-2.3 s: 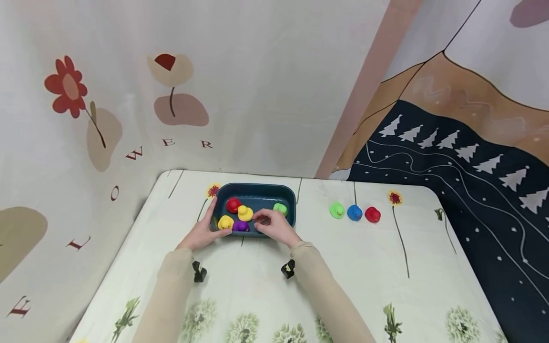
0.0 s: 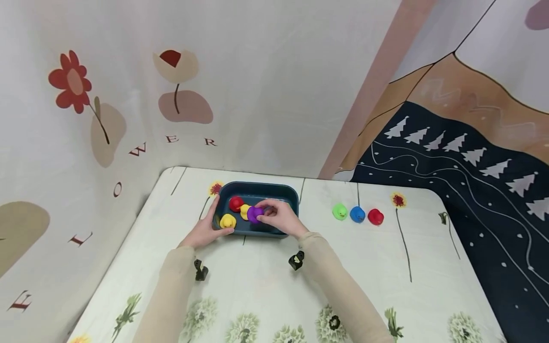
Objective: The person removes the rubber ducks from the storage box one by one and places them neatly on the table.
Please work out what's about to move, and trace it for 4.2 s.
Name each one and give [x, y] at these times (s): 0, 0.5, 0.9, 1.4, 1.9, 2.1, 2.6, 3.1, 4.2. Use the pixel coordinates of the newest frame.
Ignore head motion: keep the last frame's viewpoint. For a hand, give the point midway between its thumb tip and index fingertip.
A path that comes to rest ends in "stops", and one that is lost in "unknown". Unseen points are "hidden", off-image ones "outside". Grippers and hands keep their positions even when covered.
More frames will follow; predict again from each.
purple rubber duck: [255, 214] [276, 209] [292, 214] [314, 221] [331, 231] [340, 235] [367, 238] [387, 236] [394, 218]
right hand: [248, 214] [270, 208] [287, 212] [309, 219] [328, 231] [337, 233] [365, 235] [385, 233] [391, 215]

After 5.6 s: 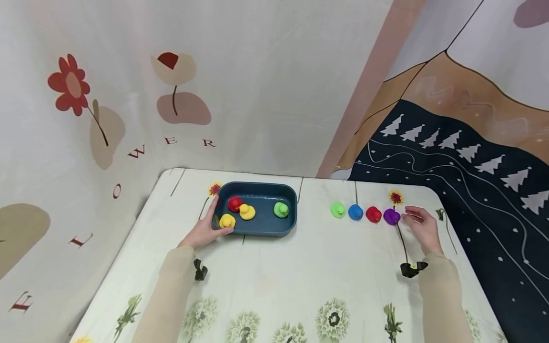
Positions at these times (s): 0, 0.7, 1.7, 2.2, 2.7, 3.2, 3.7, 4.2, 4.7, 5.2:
right hand: [396, 211] [363, 204] [313, 212] [291, 217] [270, 221] [250, 221] [229, 223] [218, 220] stops

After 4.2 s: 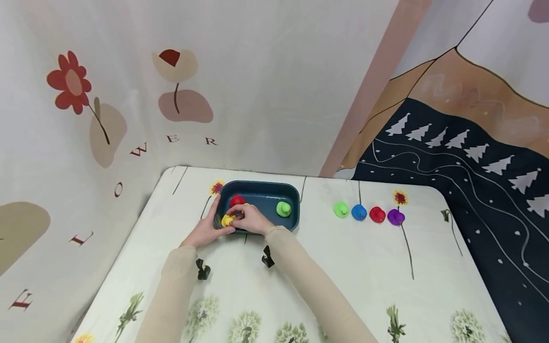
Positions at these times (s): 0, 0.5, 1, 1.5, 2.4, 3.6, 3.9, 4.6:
yellow rubber duck: [228, 221] [228, 222] [229, 221] [242, 217] [260, 212] [308, 211] [323, 216] [342, 223]
right hand: [220, 220] [221, 222] [221, 221] [233, 215] [254, 211] [303, 209] [318, 214] [339, 222]

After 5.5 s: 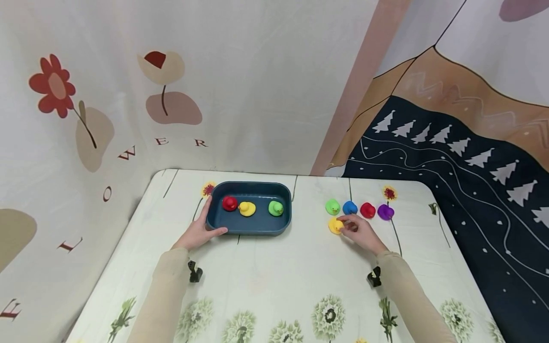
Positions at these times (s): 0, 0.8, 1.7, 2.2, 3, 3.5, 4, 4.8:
green rubber duck: [275, 208] [275, 208] [275, 208] [275, 208] [275, 208] [275, 208] [272, 205] [265, 214]
right hand: [332, 226] [334, 219] [305, 228] [285, 225] [264, 208] [256, 203] [257, 204] [256, 212]

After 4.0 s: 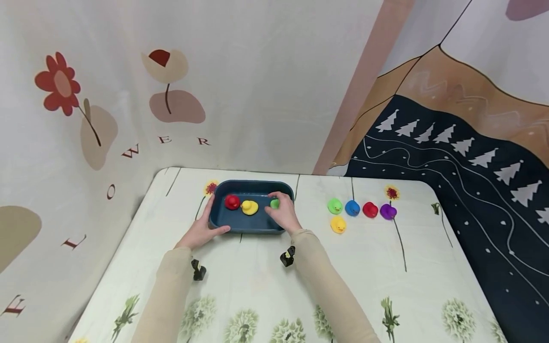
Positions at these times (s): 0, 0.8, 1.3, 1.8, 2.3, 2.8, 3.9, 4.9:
green rubber duck: [274, 204] [267, 213] [260, 215] [260, 216] [267, 216] [278, 216] [315, 213] [340, 217]
right hand: [260, 202] [259, 211] [253, 213] [253, 214] [259, 214] [272, 213] [311, 211] [336, 215]

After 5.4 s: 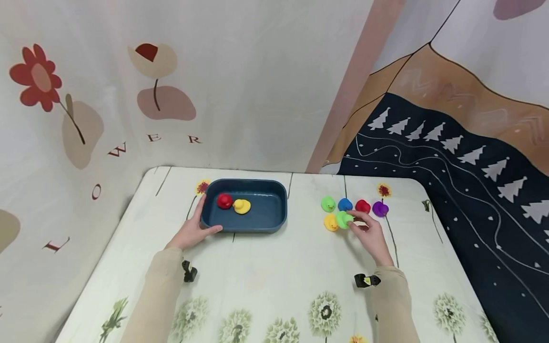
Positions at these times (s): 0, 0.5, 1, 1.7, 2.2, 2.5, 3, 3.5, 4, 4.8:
right hand: [342, 217] [345, 219] [346, 222] [345, 223] [345, 223] [348, 219] [330, 217] [306, 216] [285, 216] [255, 208]

